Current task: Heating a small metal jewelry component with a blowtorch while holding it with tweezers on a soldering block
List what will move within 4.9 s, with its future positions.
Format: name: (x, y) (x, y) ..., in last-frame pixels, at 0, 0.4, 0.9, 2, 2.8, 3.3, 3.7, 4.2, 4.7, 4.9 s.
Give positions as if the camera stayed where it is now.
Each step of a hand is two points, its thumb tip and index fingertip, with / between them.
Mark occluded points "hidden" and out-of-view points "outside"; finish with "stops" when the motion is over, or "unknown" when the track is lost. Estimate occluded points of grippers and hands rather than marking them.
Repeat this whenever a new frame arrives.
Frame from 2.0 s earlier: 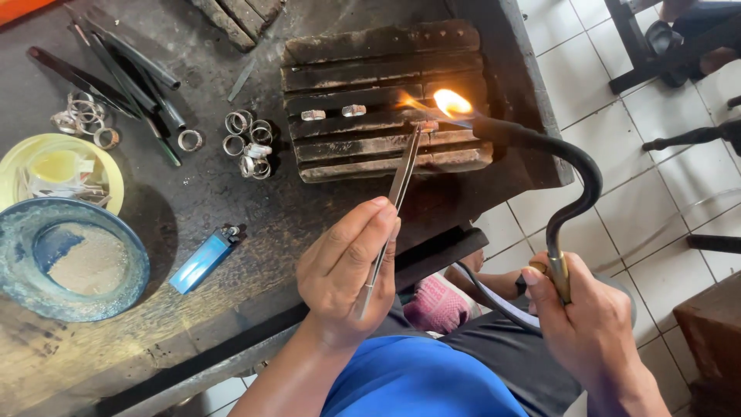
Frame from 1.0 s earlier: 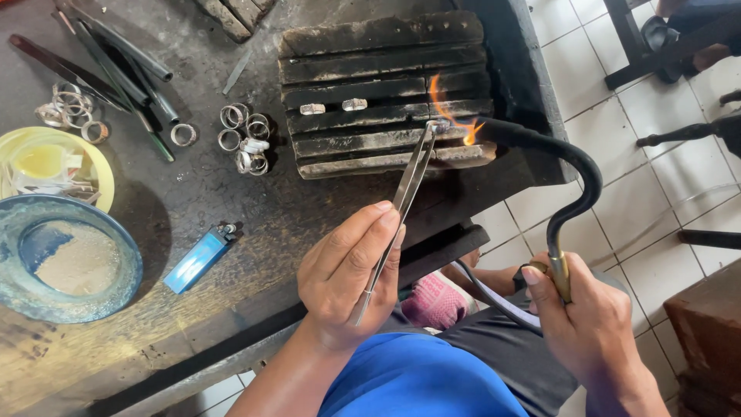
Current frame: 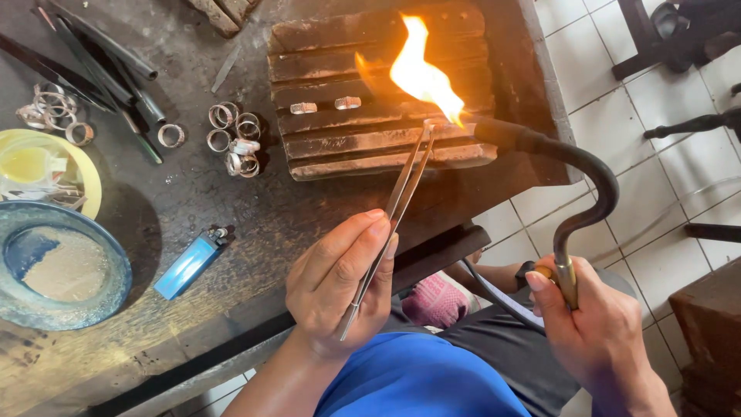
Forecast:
steel tweezers: (388, 227) (390, 226) (394, 219) (389, 212) (389, 214) (389, 218) (374, 221) (369, 228) (376, 230) (375, 231)
blowtorch with curved black neck: (607, 200) (607, 200) (611, 196) (606, 192) (547, 168) (555, 177) (568, 181) (673, 189) (635, 217) (654, 224)
silver ring: (434, 124) (434, 124) (434, 124) (436, 117) (432, 109) (432, 120) stops
left hand: (390, 242)/(385, 225) (393, 236)/(386, 223) (396, 230)/(392, 213) (394, 224)/(382, 206) (394, 224)/(383, 209) (393, 229)/(385, 212) (379, 230)/(371, 214) (375, 241)/(362, 224) (379, 244)/(370, 226) (379, 244)/(370, 226)
right hand: (540, 279)/(545, 272) (540, 279)/(543, 273) (542, 277)/(545, 271) (538, 276)/(541, 273) (518, 254)/(525, 250) (525, 262)/(530, 260) (526, 268)/(532, 262) (564, 279)/(564, 273) (564, 295)/(571, 283) (576, 300)/(588, 287)

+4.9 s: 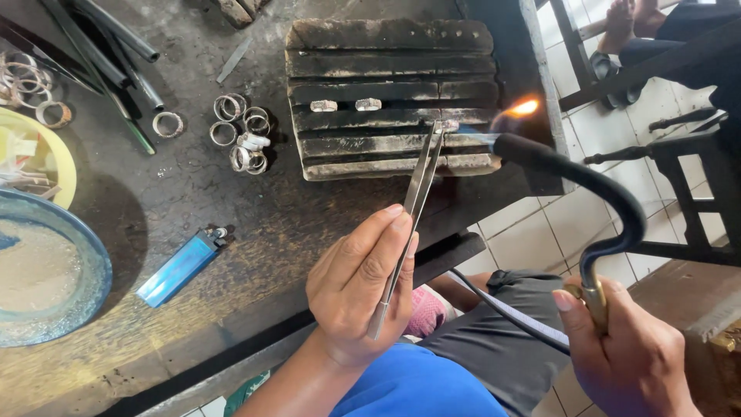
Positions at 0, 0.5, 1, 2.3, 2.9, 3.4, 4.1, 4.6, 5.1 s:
blowtorch with curved black neck: (633, 229) (626, 227) (626, 226) (629, 227) (632, 225) (642, 224) (619, 223) stops

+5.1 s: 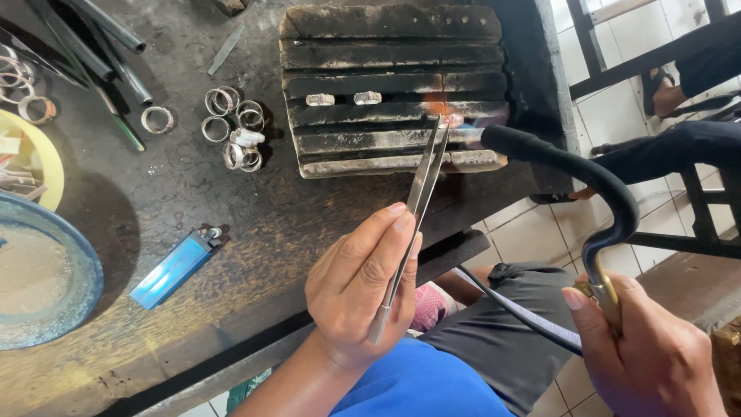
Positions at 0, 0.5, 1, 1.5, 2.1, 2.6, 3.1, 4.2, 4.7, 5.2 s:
steel tweezers: (411, 226) (411, 227) (411, 227) (411, 226) (411, 226) (409, 225) (402, 236) (391, 200) (361, 170) (414, 235)
blowtorch with curved black neck: (626, 221) (635, 221) (646, 223) (633, 222) (637, 223) (725, 216) (677, 182) (672, 183) (685, 187) (672, 190)
silver ring: (450, 120) (450, 120) (450, 120) (450, 120) (450, 120) (450, 120) (450, 120) (498, 124) (492, 133) (466, 131)
left hand: (412, 240)/(409, 221) (412, 237)/(408, 221) (411, 237)/(409, 221) (412, 239)/(409, 222) (412, 238)/(408, 219) (410, 240)/(407, 224) (403, 248)/(396, 227) (406, 193)/(406, 179) (390, 160)/(388, 138) (404, 234)/(428, 226)
right hand: (580, 298)/(589, 291) (581, 299)/(587, 287) (584, 297)/(594, 284) (577, 297)/(587, 288) (578, 297)/(587, 284) (592, 285)/(585, 289) (554, 257)/(543, 261) (557, 261)/(553, 262) (563, 266)/(555, 268) (554, 268)/(548, 269)

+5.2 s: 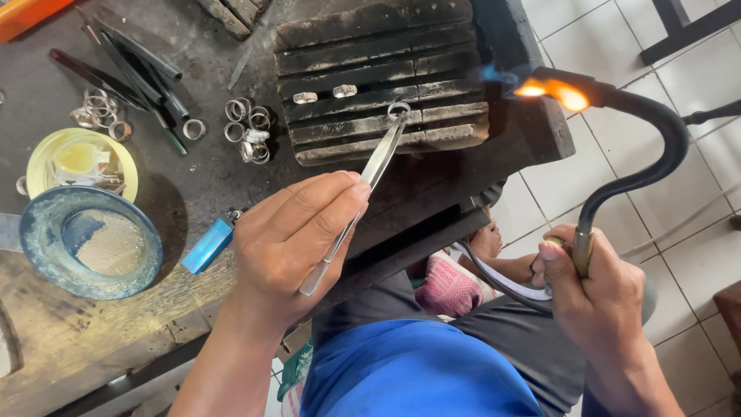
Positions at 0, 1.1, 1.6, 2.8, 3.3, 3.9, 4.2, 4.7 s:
steel tweezers: (357, 203) (267, 174) (351, 185) (346, 199) (322, 207) (317, 205) (321, 205) (322, 210)
blowtorch with curved black neck: (675, 151) (608, 148) (627, 137) (497, 155) (510, 146) (615, 126) (589, 138) (565, 163)
silver ring: (398, 111) (357, 127) (392, 102) (379, 111) stops
left hand: (351, 203)/(364, 194) (273, 175)/(274, 162) (357, 187)/(351, 174) (356, 200)/(345, 183) (331, 207)/(320, 191) (326, 210)/(314, 194) (328, 211)/(316, 196) (329, 217)/(317, 202)
right hand: (549, 242)/(547, 245) (527, 244)/(531, 243) (534, 236)/(536, 237) (492, 240)/(513, 252) (489, 236)/(494, 239) (525, 233)/(524, 236) (515, 246)/(518, 248) (506, 258)/(513, 258)

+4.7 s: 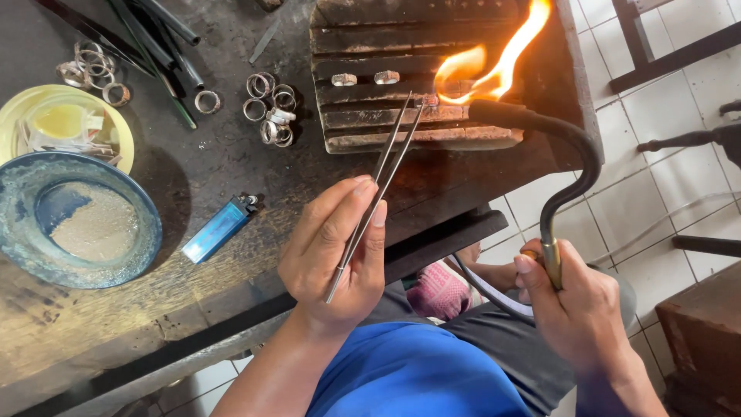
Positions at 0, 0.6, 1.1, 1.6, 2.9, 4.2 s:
steel tweezers: (373, 198) (389, 199) stops
blowtorch with curved black neck: (591, 171) (606, 180) (604, 178) (591, 181) stops
left hand: (378, 207)/(370, 189) (391, 212)/(386, 195) stops

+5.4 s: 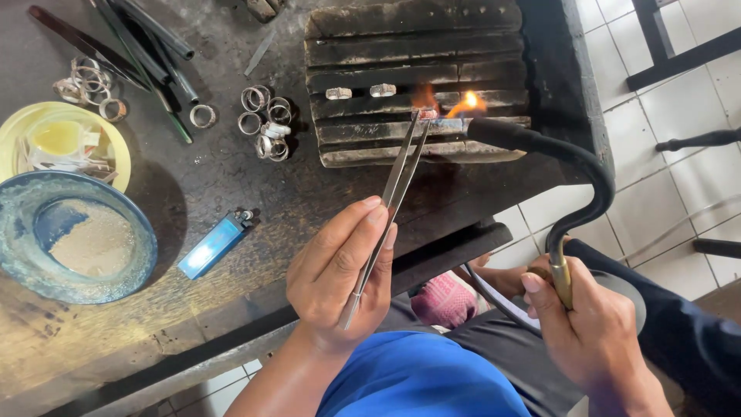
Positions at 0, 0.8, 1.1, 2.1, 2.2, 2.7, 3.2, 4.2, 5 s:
blowtorch with curved black neck: (602, 197) (613, 197) (596, 206) (604, 200) (602, 201) (620, 201) (627, 205) stops

